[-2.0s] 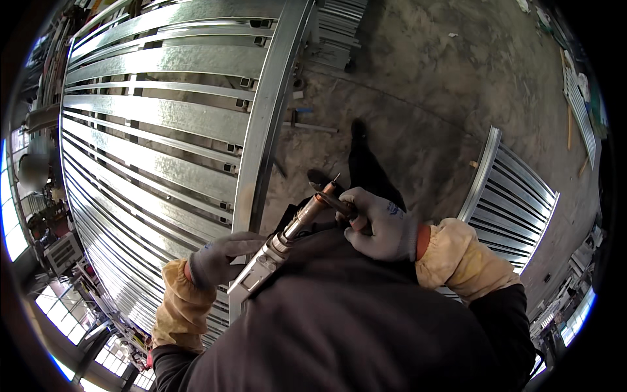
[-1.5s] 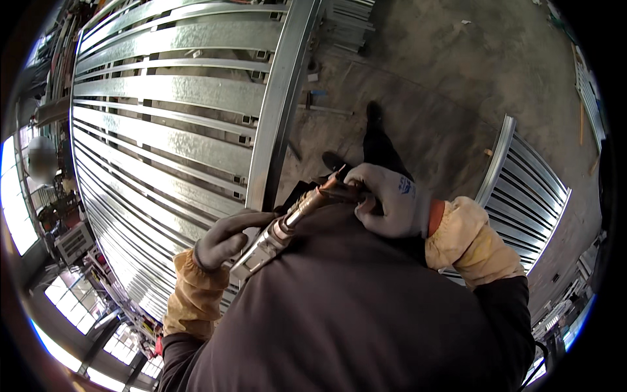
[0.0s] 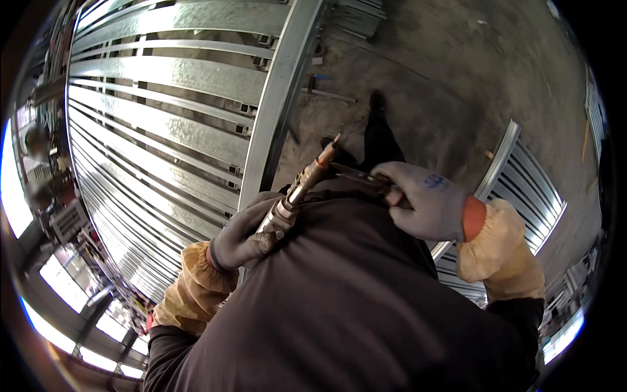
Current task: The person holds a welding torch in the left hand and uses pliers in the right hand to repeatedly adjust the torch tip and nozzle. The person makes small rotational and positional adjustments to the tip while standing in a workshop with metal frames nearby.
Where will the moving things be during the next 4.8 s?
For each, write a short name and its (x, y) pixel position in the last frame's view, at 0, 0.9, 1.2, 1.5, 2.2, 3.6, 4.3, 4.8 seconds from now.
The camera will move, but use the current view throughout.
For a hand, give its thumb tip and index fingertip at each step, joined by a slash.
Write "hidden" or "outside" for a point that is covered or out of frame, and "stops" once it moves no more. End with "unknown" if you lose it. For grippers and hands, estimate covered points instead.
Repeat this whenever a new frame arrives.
silver welding torch with copper nozzle: (286, 209) (281, 213) (286, 208) (290, 207) (304, 202) (321, 174) (326, 125) (349, 88)
red-handled needle-nose pliers: (377, 184) (370, 174) (371, 133) (352, 130) (361, 127) (385, 116) (376, 66) (423, 112)
left hand: (269, 252)/(288, 201) (270, 250)/(286, 206) (279, 244)/(292, 198) (286, 243)/(296, 196) (304, 236)/(303, 197) (303, 207)/(316, 172) (323, 156)/(325, 140) (355, 121)/(347, 111)
right hand: (398, 208)/(378, 180) (374, 190)/(369, 170) (343, 163)/(347, 142) (317, 159)/(323, 138) (322, 151)/(327, 135) (357, 117)/(358, 122) (361, 58)/(355, 71) (417, 102)/(412, 107)

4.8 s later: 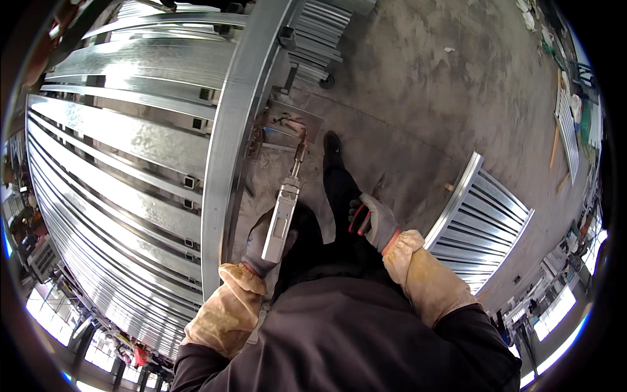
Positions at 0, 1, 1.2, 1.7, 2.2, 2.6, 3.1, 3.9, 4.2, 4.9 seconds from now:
silver welding torch with copper nozzle: (288, 194) (288, 195) (290, 193) (290, 190) (287, 191) (276, 198) (245, 247) (195, 295) (210, 277) (392, 369)
red-handled needle-nose pliers: (368, 204) (352, 200) (351, 199) (346, 197) (335, 184) (324, 180) (327, 187) (206, 148) stops
left hand: (295, 236)/(287, 219) (294, 232)/(286, 215) (295, 232)/(288, 214) (294, 229)/(286, 216) (291, 231)/(285, 219) (280, 236)/(278, 226) (250, 274)/(249, 250) (227, 321)/(202, 300) (245, 299)/(198, 275) outside
right hand: (362, 195)/(357, 197) (344, 198)/(342, 200) (342, 197)/(341, 200) (335, 201)/(335, 198) (331, 207)/(324, 187) (329, 202)/(324, 177) (322, 212)/(324, 187) (217, 180)/(203, 141) (252, 327)/(226, 287) (423, 371)/(346, 348)

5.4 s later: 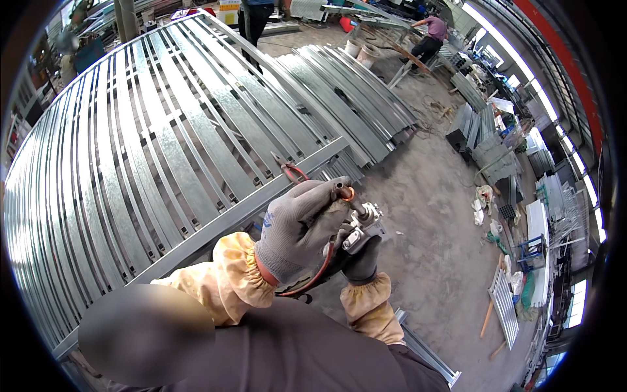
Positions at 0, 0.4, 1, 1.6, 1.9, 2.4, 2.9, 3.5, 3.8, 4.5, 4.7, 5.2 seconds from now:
silver welding torch with copper nozzle: (364, 220) (340, 219) (280, 217) (280, 218) (283, 214) (298, 183) (259, 165) (244, 186) (229, 199) (206, 224) (213, 231) (232, 222)
red-handled needle-nose pliers: (288, 169) (288, 169) (288, 169) (288, 169) (288, 169) (288, 169) (288, 169) (287, 170) (291, 171) (257, 169) (252, 173) (265, 181)
left hand: (335, 209)/(344, 184) (314, 221)/(333, 185) (236, 200)/(244, 179) (237, 177)/(251, 171) (241, 177)/(255, 165) (271, 145)/(280, 147) (239, 120)/(244, 126) (238, 159)/(235, 159) (228, 169)/(218, 178) (212, 197)/(197, 199) (222, 205)/(205, 202) (242, 205)/(225, 201)
right hand: (385, 236)/(344, 224) (349, 218)/(328, 212) (319, 230)/(289, 213) (306, 247)/(282, 229) (313, 237)/(282, 225) (312, 208)/(285, 205) (259, 204)/(252, 195) (290, 194)/(292, 168) (296, 192)/(295, 166) (261, 187)/(243, 162) (260, 187)/(239, 158) (279, 188)/(258, 162)

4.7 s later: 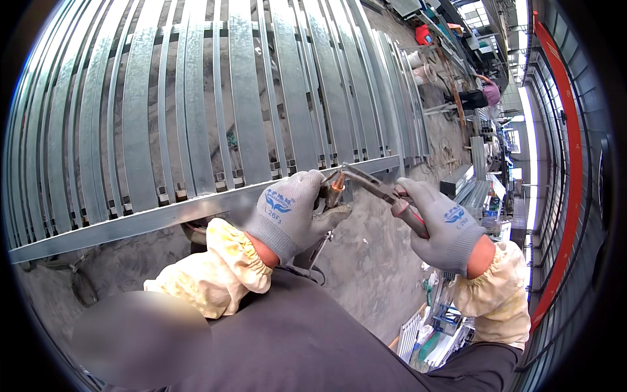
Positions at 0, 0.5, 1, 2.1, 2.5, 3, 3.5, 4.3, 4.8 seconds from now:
silver welding torch with copper nozzle: (319, 235) (331, 224) (339, 222) (335, 231) (335, 227) (323, 237) (313, 277) (311, 287) (311, 295)
red-handled needle-nose pliers: (394, 198) (394, 208) (398, 218) (392, 223) (392, 221) (388, 205) (356, 209) (339, 212) (338, 211)
left hand: (347, 212)/(319, 192) (351, 212)/(333, 197) (352, 220)/(337, 208) (338, 231)/(331, 222) (340, 227)/(329, 220) (343, 207)/(327, 199) (351, 246)/(345, 222) (333, 270)/(320, 243) (325, 285)/(318, 251)
right hand: (411, 228)/(404, 185) (418, 233)/(413, 197) (422, 240)/(415, 212) (419, 235)/(406, 212) (422, 233)/(405, 208) (403, 235)/(387, 201) (366, 224)/(366, 188) (354, 222)/(364, 199) (350, 220)/(364, 196)

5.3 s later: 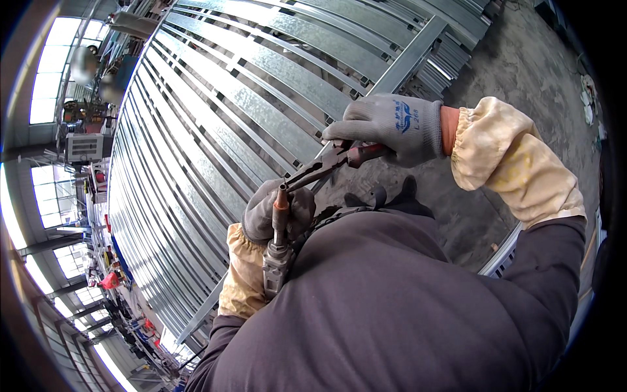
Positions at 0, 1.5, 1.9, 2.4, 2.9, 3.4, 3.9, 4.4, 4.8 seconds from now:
silver welding torch with copper nozzle: (277, 255) (273, 253) (277, 254) (272, 250) (272, 245) (263, 254) (234, 253) (239, 263) (221, 257)
red-handled needle-nose pliers: (344, 155) (343, 192) (344, 157) (342, 192) (356, 114) (343, 111) (337, 112) stops
left hand: (275, 199)/(292, 216) (273, 195)/(287, 214) (278, 195)/(292, 213) (271, 192)/(287, 212) (258, 215)/(303, 196) (262, 225)/(287, 211) (211, 225)/(244, 207) (212, 227)/(250, 208) (201, 217)/(220, 190)
right hand: (355, 158)/(332, 138) (385, 204)/(364, 171) (376, 156)/(332, 139) (389, 207)/(360, 168) (366, 132)/(369, 110) (347, 120)/(352, 95) (297, 243)/(270, 214) (286, 265)/(277, 251) (275, 263)/(268, 250)

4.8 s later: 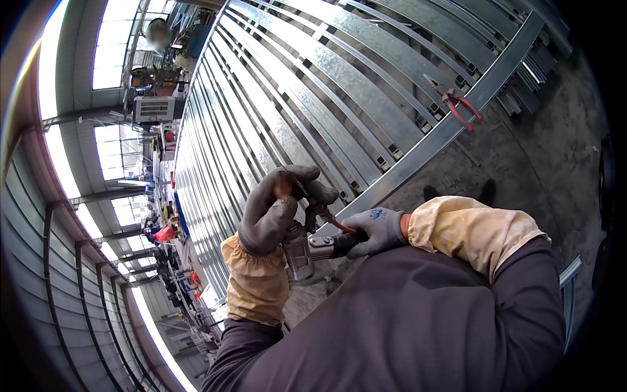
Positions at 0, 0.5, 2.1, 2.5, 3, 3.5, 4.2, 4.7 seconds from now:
silver welding torch with copper nozzle: (297, 245) (288, 246) (334, 151) (354, 160) (359, 163) (354, 163) (363, 181) (382, 202)
red-handled needle-nose pliers: (450, 98) (450, 98) (461, 100) (450, 144) (415, 154) (397, 161) (409, 183) (430, 213)
left hand: (287, 203)/(312, 171) (273, 206)/(297, 182) (353, 196)/(347, 172) (368, 210)/(355, 184) (363, 208)/(357, 193) (359, 208)/(353, 196) (358, 225)/(357, 206) (370, 240)/(381, 215)
right hand: (353, 257)/(347, 239) (346, 254)/(342, 237) (464, 127)/(460, 103) (479, 180)/(457, 147) (457, 188)/(435, 144) (428, 194)/(432, 161) (439, 217)/(438, 180) (448, 251)/(452, 217)

